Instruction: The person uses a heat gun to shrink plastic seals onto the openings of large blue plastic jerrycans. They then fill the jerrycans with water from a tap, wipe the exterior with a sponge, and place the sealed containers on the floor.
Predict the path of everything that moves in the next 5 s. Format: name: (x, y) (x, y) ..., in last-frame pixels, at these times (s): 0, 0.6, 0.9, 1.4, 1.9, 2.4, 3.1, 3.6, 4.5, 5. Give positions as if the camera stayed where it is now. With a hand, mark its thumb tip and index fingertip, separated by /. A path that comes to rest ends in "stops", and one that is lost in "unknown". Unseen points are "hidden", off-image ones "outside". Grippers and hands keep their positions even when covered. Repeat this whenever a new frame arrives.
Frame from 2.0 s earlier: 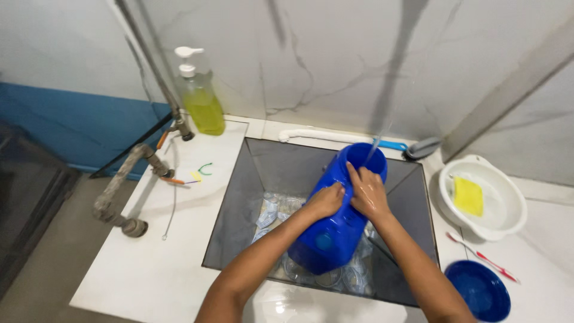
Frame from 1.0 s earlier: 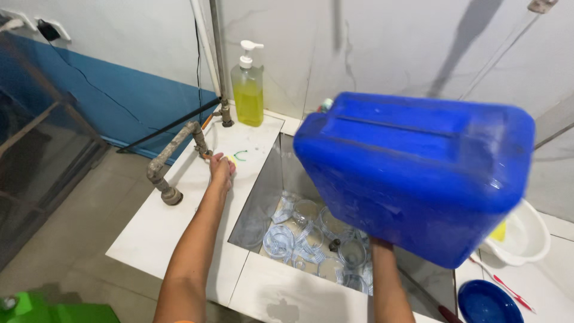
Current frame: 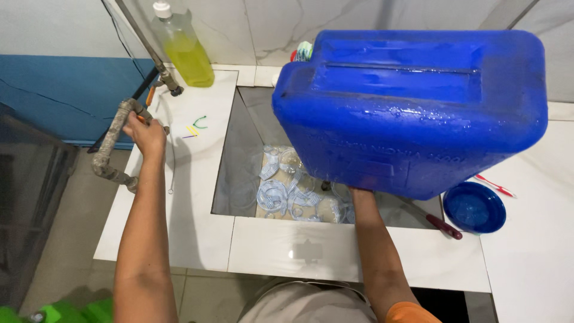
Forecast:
dark blue jerrycan: (408, 112) (411, 111) (403, 111) (385, 96) (384, 85) (404, 86) (341, 182) (313, 174) (326, 172) (344, 183)
dark blue screw cap: (474, 207) (474, 207) (474, 207) (474, 207) (474, 207) (474, 207) (474, 207) (443, 170) (426, 122) (410, 174)
orange valve lever: (143, 119) hidden hidden hidden (170, 135) stops
left hand: (152, 118)/(129, 107) (155, 123)/(130, 109) (158, 125)/(133, 112) (193, 123)/(167, 110) (280, 106)/(261, 79) (205, 99)/(206, 93) (347, 167)/(342, 153) (300, 174)/(295, 162) (319, 170)/(314, 158) (342, 178)/(337, 171)
right hand: (354, 141)/(347, 135) (350, 145)/(345, 137) (349, 144)/(345, 135) (347, 139)/(345, 129) (362, 130)/(359, 115) (407, 137)/(411, 120) (352, 162)/(364, 135) (418, 185)/(417, 175) (449, 112)/(438, 115) (376, 163)/(398, 145)

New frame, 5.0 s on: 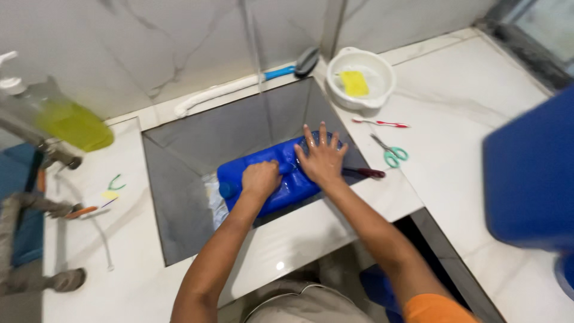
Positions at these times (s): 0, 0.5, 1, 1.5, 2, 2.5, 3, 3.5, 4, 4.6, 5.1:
dark blue jerrycan: (280, 178) (272, 161) outside outside outside outside outside outside outside outside outside
dark blue screw cap: (323, 145) (389, 133) outside hidden outside outside outside outside outside outside outside
left hand: (277, 175)/(271, 170) (281, 134)/(263, 122) outside outside outside outside outside outside outside outside outside
right hand: (298, 149)/(309, 127) (444, 151)/(432, 109) outside outside outside outside outside outside outside outside outside

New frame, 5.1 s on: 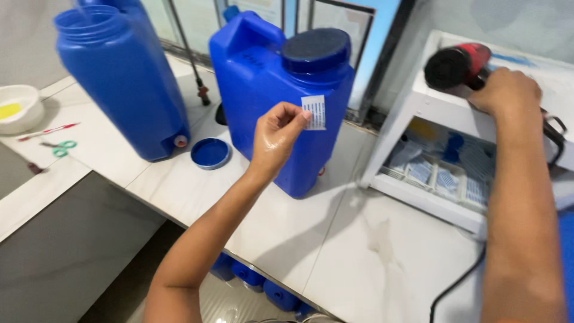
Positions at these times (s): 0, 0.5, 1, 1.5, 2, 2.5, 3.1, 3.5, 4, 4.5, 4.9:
dark blue screw cap: (316, 49) (316, 49) (316, 49) (316, 49) (316, 49) (316, 49) (316, 49) (316, 49) (316, 49) (316, 49) (347, 55)
red and black heat gun: (466, 68) (486, 32) (436, 15) (315, 43) (303, 40) (295, 29) (291, 23) (283, 5) (281, 14) (403, 60) (549, 74)
small printed shrink seal: (313, 113) (199, 29) outside outside (229, 8) (221, 6) (238, 15) stops
left hand: (306, 114)/(306, 119) (224, 35)/(216, 41) outside/(247, 10) (271, 7)/(271, 6) (274, 9)/(276, 7) (274, 15)/(280, 15) (278, 29)/(286, 21) (279, 35)/(280, 15) (263, 40)/(266, 15) (252, 28)/(249, 1) (355, 83)/(366, 27)
right hand: (456, 94)/(493, 85) (464, 92)/(478, 88) (448, 172)/(447, 165) (339, 120)/(343, 110) (320, 102)/(324, 95) (307, 87)/(313, 83) (299, 69)/(309, 71) (281, 46)/(301, 53) (273, 57)/(294, 62) (383, 117)/(394, 120) (524, 113)/(550, 86)

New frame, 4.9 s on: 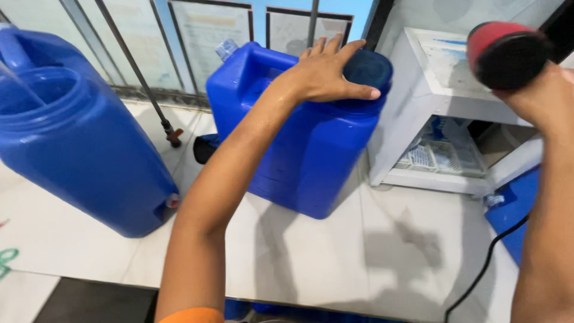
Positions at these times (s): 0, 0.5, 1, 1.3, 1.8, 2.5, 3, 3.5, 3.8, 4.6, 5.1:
dark blue screw cap: (363, 74) (407, 84) (363, 195) (356, 208) (380, 208) (411, 205) (409, 209) (412, 207) (409, 206) (392, 187) (392, 180)
red and black heat gun: (507, 56) (457, 71) (457, 71) (457, 71) (457, 71) (457, 71) (457, 71) (457, 71) (457, 71) (443, 64) (539, 92)
large printed shrink seal band: hidden hidden (422, 128) (462, 170) (389, 214) (404, 206) (405, 202) (412, 206) (406, 205) (395, 186) (397, 180)
left hand: (372, 98)/(360, 39) (419, 106)/(372, 32) (359, 181)/(366, 182) (341, 197)/(351, 205) (376, 202)/(382, 203) (394, 193)/(399, 195) (399, 202)/(404, 202) (414, 217)/(421, 210) (411, 212)/(417, 207) (392, 178)/(396, 180) (394, 171)/(398, 173)
right hand: (492, 90)/(507, 65) (476, 107)/(470, 111) (434, 119)/(445, 110) (464, 174)/(472, 161) (397, 214)/(397, 196) (421, 222)/(419, 205) (417, 211)/(427, 194) (418, 205)/(420, 185) (415, 209)/(416, 189) (448, 81)/(478, 55) (510, 126)/(534, 101)

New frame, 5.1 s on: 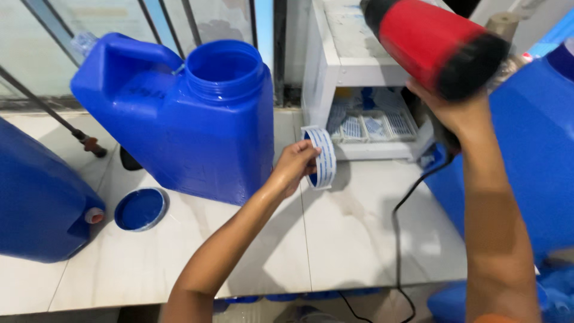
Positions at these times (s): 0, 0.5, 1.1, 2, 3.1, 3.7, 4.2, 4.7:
dark blue screw cap: (317, 159) (325, 150) (326, 148) (339, 152) (334, 142) (321, 134) (330, 134) (347, 117)
red and black heat gun: (430, 49) (415, 255) (405, 267) (436, 258) (440, 244) (448, 257) (455, 252) (468, 250)
large printed shrink seal band: (323, 157) (331, 147) (333, 146) (315, 151) (325, 142) (332, 128) (340, 127) (378, 117)
left hand: (318, 148)/(323, 150) (326, 138)/(328, 140) (328, 135)/(330, 138) (309, 136)/(320, 131) (312, 128)/(327, 130) (328, 139)/(331, 119) (350, 141)/(342, 117) (351, 159)/(365, 145)
right hand: (411, 88)/(428, 60) (389, 275)/(389, 259) (377, 282)/(380, 266) (419, 285)/(400, 267) (417, 272)/(402, 256) (415, 278)/(410, 258) (421, 271)/(414, 250) (431, 269)/(426, 251)

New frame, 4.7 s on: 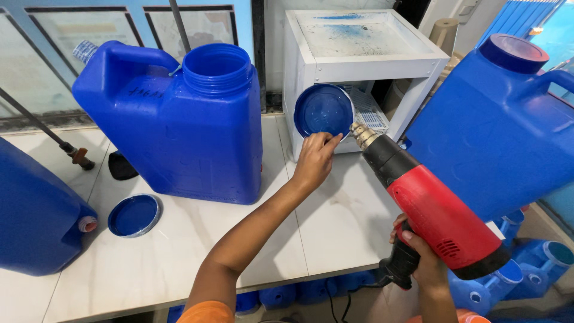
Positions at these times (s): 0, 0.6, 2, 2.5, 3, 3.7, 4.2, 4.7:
dark blue jerrycan: (184, 126) (184, 126) (174, 122) (167, 125) (97, 149) stops
dark blue screw cap: (324, 113) (328, 115) (214, 57) (240, 61) hidden hidden hidden hidden
red and black heat gun: (432, 208) (430, 184) hidden hidden hidden hidden hidden hidden
small printed shrink seal: (85, 51) (85, 51) (70, 50) (121, 45) (167, 39) hidden hidden hidden
large printed shrink seal band: (350, 111) (327, 91) (224, 71) (243, 70) hidden hidden hidden hidden
blue cap with sealed rim: (135, 215) (135, 215) (135, 215) (135, 215) (119, 236) (168, 221) (171, 227) (171, 227)
blue and black cloth: (121, 166) (121, 166) (121, 166) (121, 166) (138, 156) (121, 244) (37, 286) outside
left hand: (331, 150)/(341, 136) (325, 151)/(336, 137) (115, 125)/(97, 107) (147, 242)/(142, 228) (126, 257)/(126, 251) (174, 238)/(171, 224) (18, 305)/(2, 294) outside
right hand: (407, 236)/(402, 222) (405, 212)/(399, 201) (298, 89)/(293, 76) (163, 190)/(150, 175) (124, 160)/(139, 148) (142, 288)/(127, 271) (22, 322)/(15, 295) outside

